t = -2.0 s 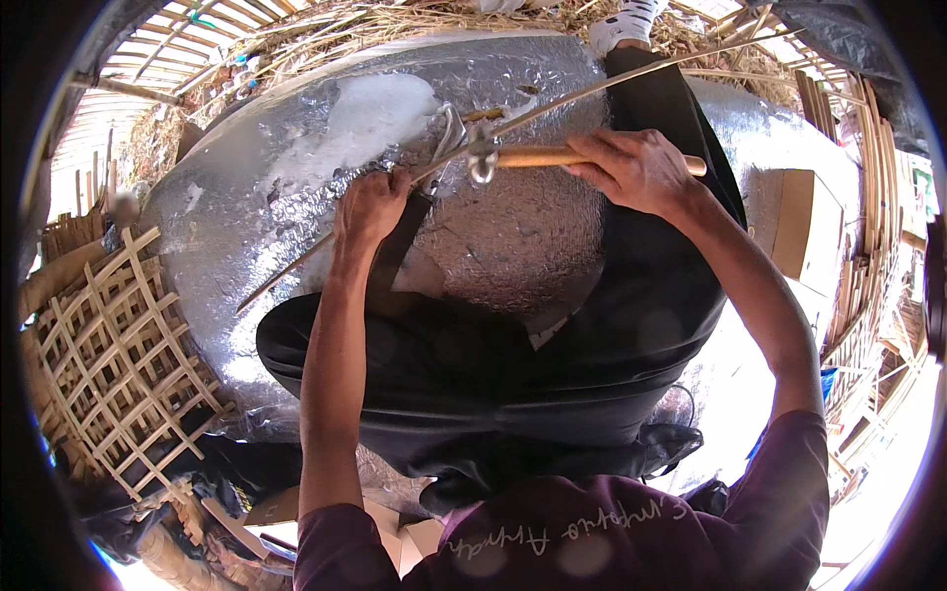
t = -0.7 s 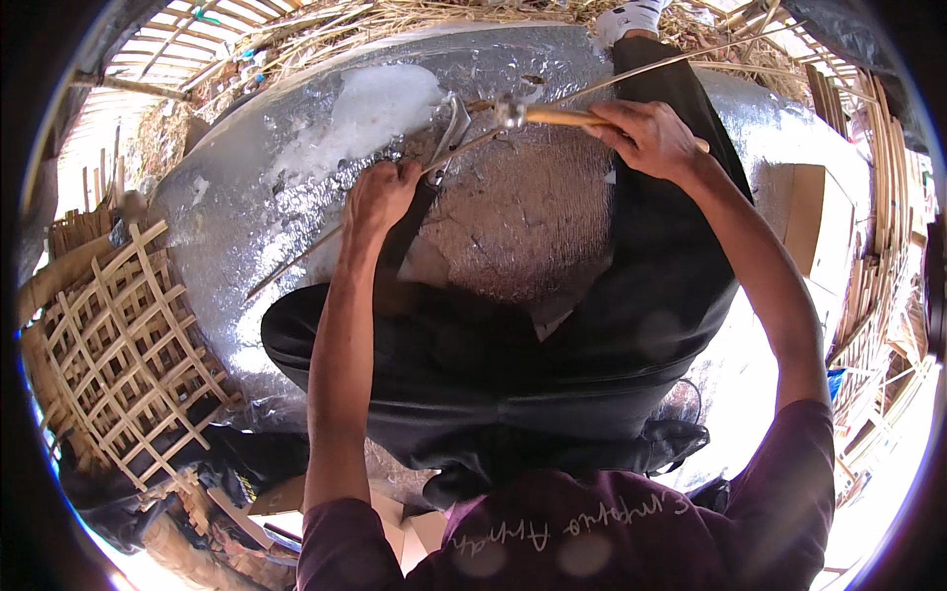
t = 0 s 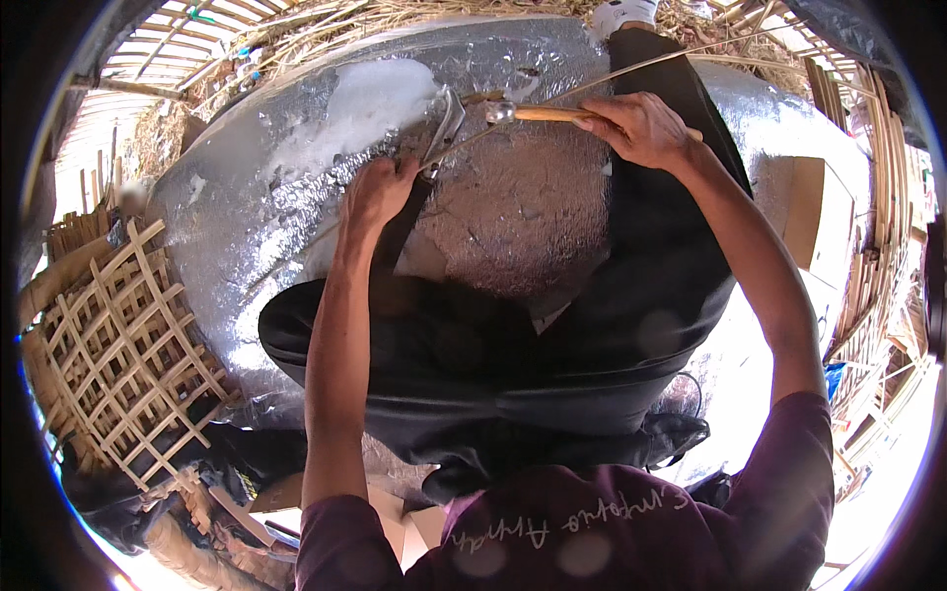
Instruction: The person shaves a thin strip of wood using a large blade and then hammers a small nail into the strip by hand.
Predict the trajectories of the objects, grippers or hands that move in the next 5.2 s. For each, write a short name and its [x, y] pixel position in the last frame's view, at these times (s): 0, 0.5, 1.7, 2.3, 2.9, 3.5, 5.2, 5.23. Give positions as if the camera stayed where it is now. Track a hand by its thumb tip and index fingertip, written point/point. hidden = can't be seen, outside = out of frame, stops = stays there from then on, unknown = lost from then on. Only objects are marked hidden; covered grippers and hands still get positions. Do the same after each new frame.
hammer with wooden handle: [584, 117] [584, 102] [575, 120] [566, 83] [575, 169] [578, 142] [598, 147] [590, 155]
right hand: [587, 126]/[586, 109] [588, 115]/[586, 104] [577, 133]/[584, 125] [564, 88]/[577, 91] [573, 158]/[580, 156] [568, 131]/[580, 134] [579, 127]/[584, 146] [579, 129]/[585, 147]

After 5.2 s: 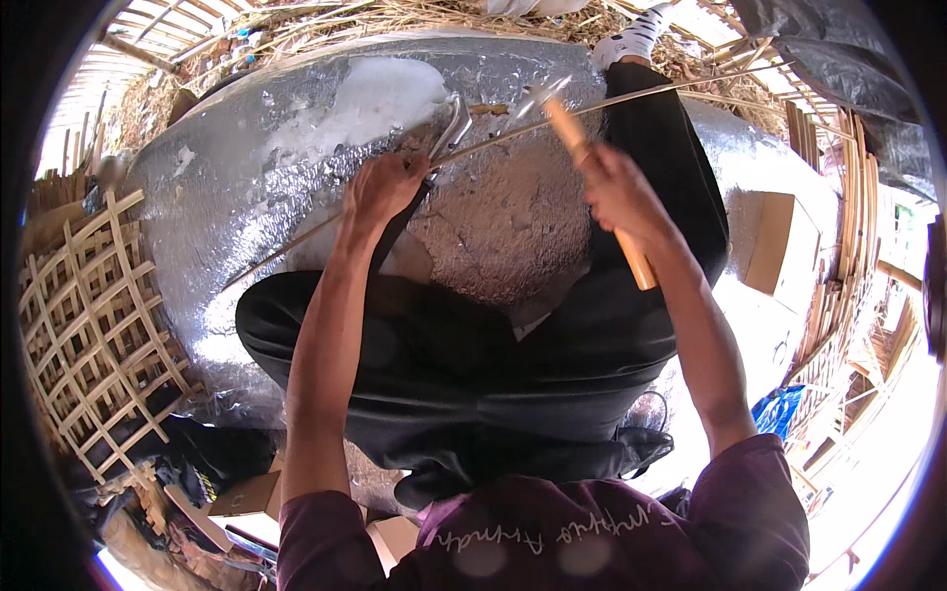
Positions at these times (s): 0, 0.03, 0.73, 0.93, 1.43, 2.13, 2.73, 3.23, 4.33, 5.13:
hammer with wooden handle: [590, 168] [582, 175] [585, 156] [617, 128] [598, 147] [601, 166] [601, 158] [595, 115] [602, 125] [616, 113]
left hand: [424, 157]/[395, 178] [424, 157]/[395, 179] [423, 157]/[397, 176] [422, 158]/[398, 179] [416, 150]/[394, 166] [415, 153]/[397, 171] [420, 150]/[402, 169] [417, 148]/[399, 171] [418, 147]/[400, 165] [417, 148]/[402, 158]
right hand: [576, 149]/[576, 166] [576, 150]/[577, 168] [578, 131]/[581, 150] [602, 107]/[595, 132] [585, 120]/[588, 147] [591, 137]/[585, 162] [592, 140]/[603, 142] [590, 119]/[598, 123] [593, 127]/[601, 139] [597, 105]/[602, 129]

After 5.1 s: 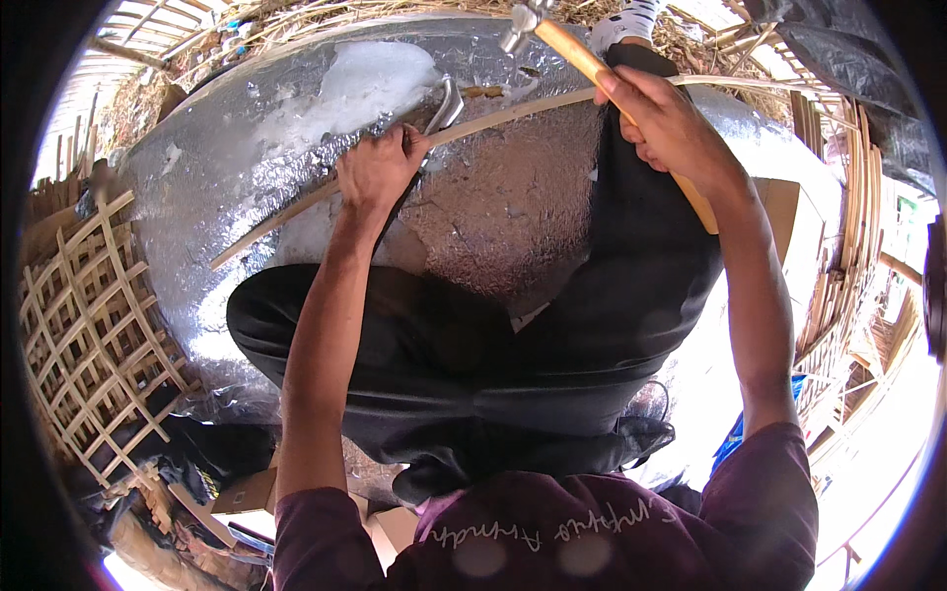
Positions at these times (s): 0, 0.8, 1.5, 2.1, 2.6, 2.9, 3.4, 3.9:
hammer with wooden handle: [621, 98] [630, 105] [642, 101] [625, 96] [620, 127] [627, 122] [616, 141] [581, 163]
long thin bamboo strip: [485, 123] [492, 118] [498, 121] [494, 120] [495, 125] [496, 122] [499, 119] [504, 116]
left hand: [412, 133]/[396, 143] [424, 133]/[398, 136] [441, 138]/[401, 136] [442, 139]/[405, 140] [443, 137]/[407, 138] [443, 138]/[408, 143] [444, 136]/[401, 157] [450, 132]/[406, 146]
right hand: [602, 88]/[606, 114] [604, 78]/[607, 116] [609, 76]/[616, 115] [584, 76]/[613, 112] [580, 104]/[614, 134] [590, 87]/[618, 124] [598, 147]/[610, 159] [574, 160]/[585, 163]

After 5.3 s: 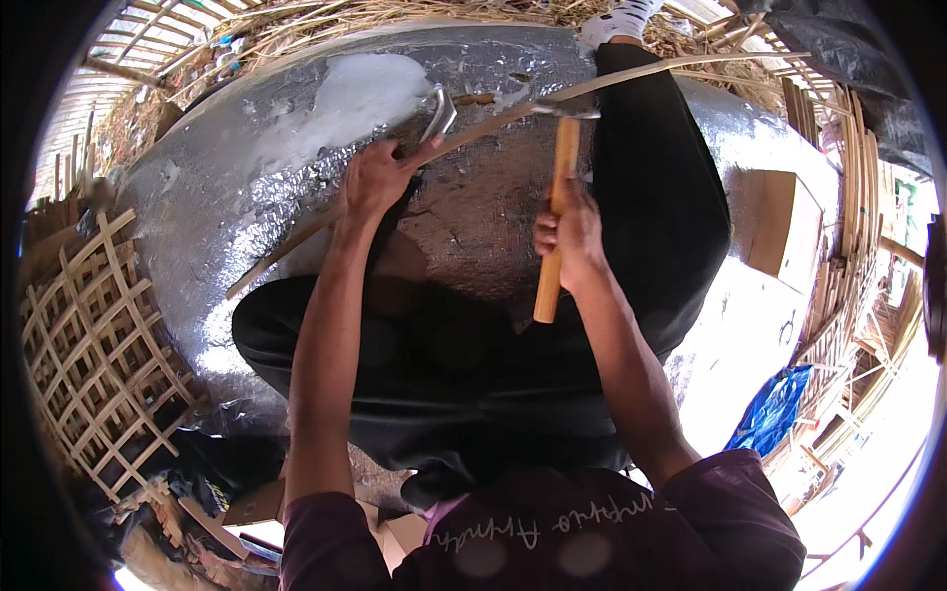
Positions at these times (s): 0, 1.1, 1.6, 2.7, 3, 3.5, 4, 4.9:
hammer with wooden handle: [561, 199] [596, 142] [609, 138] [594, 150] [594, 153] [604, 137] [559, 192] [562, 191]
left hand: [440, 143]/[397, 160] [414, 153]/[428, 141] [401, 160]/[433, 143] [424, 153]/[428, 150] [421, 156]/[430, 148] [388, 166]/[425, 146] [408, 162]/[431, 150] [428, 158]/[427, 152]
right hand: [567, 169]/[546, 201] [586, 153]/[596, 132] [599, 150]/[604, 128] [590, 157]/[591, 133] [586, 153]/[588, 132] [595, 140]/[602, 129] [555, 162]/[546, 172] [550, 184]/[556, 177]

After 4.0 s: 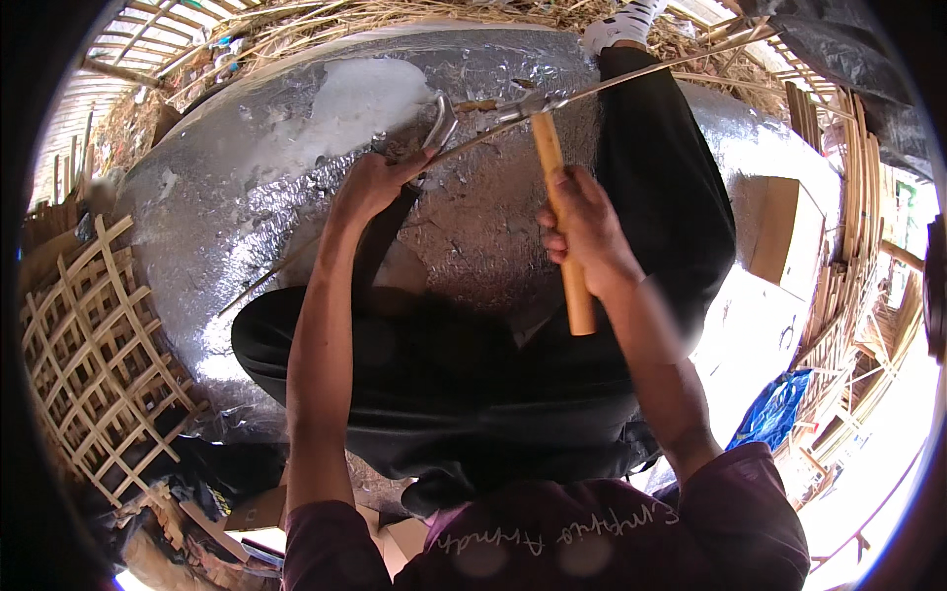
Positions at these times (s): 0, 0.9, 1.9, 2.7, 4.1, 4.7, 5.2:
hammer with wooden handle: [562, 204] [566, 203] [552, 191] [569, 189] [578, 154] [609, 135] [609, 148]
left hand: [408, 169]/[432, 157] [429, 166]/[428, 159] [432, 169]/[396, 186] [402, 179]/[426, 147] [423, 163]/[395, 174] [433, 147]/[391, 159] [435, 148]/[393, 160]
right hand: [559, 173]/[549, 183] [553, 195]/[559, 188] [543, 197]/[553, 176] [557, 191]/[562, 177] [558, 130]/[555, 138] [591, 113]/[589, 125] [583, 125]/[580, 130]

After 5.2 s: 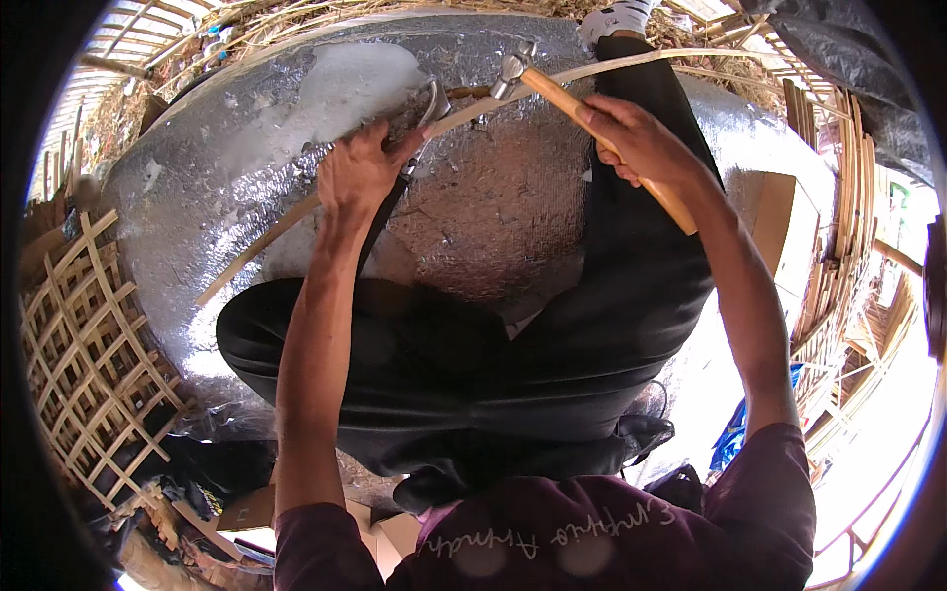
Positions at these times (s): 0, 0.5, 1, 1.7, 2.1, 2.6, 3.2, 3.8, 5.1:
hammer with wooden handle: [607, 136] [622, 113] [607, 133] [611, 131] [632, 102] [604, 139] [614, 96] [627, 108] [600, 122]
right hand: [581, 111]/[577, 118] [602, 92]/[595, 98] [584, 114]/[583, 128] [585, 119]/[585, 125] [605, 85]/[596, 102] [582, 120]/[582, 134] [591, 95]/[590, 92] [604, 79]/[600, 101] [575, 121]/[588, 118]

